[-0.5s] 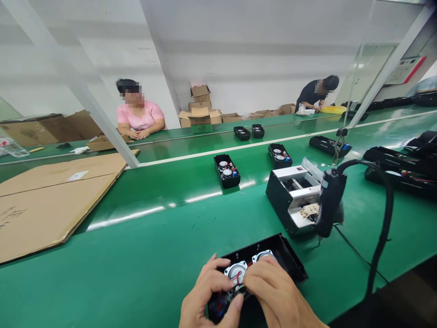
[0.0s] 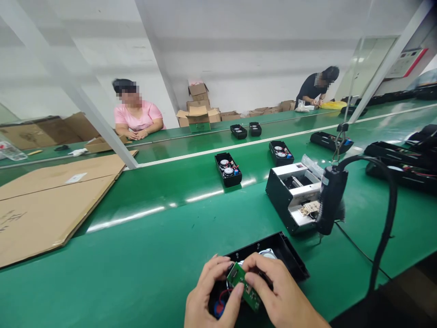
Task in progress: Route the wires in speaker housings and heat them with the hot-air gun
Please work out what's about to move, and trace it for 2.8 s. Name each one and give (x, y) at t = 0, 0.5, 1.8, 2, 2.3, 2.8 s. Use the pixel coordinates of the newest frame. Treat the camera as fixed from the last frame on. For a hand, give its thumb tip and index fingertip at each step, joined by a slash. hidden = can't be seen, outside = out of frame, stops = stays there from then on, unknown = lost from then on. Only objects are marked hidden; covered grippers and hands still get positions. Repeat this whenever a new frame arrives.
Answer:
black housing with two speakers: (256, 275) (257, 277) (255, 275) (255, 260) (250, 258) (250, 259)
left hand: (232, 285)/(229, 268) (234, 296)/(232, 271) (238, 310)/(249, 300) (240, 298)/(241, 294) (237, 283)/(227, 271) (238, 284)/(226, 272)
right hand: (246, 273)/(245, 285) (251, 274)/(248, 284) (262, 316)/(246, 307) (252, 295)/(246, 286) (243, 285)/(240, 263) (240, 288)/(239, 265)

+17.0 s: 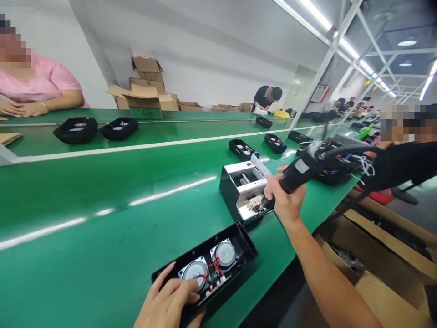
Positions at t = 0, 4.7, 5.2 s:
black corded electric screwdriver: (298, 172) (275, 185) (275, 185)
black housing with two speakers: (207, 269) hidden (182, 267)
right hand: (269, 172)/(278, 171) (245, 180)/(239, 181) (208, 255)/(198, 257)

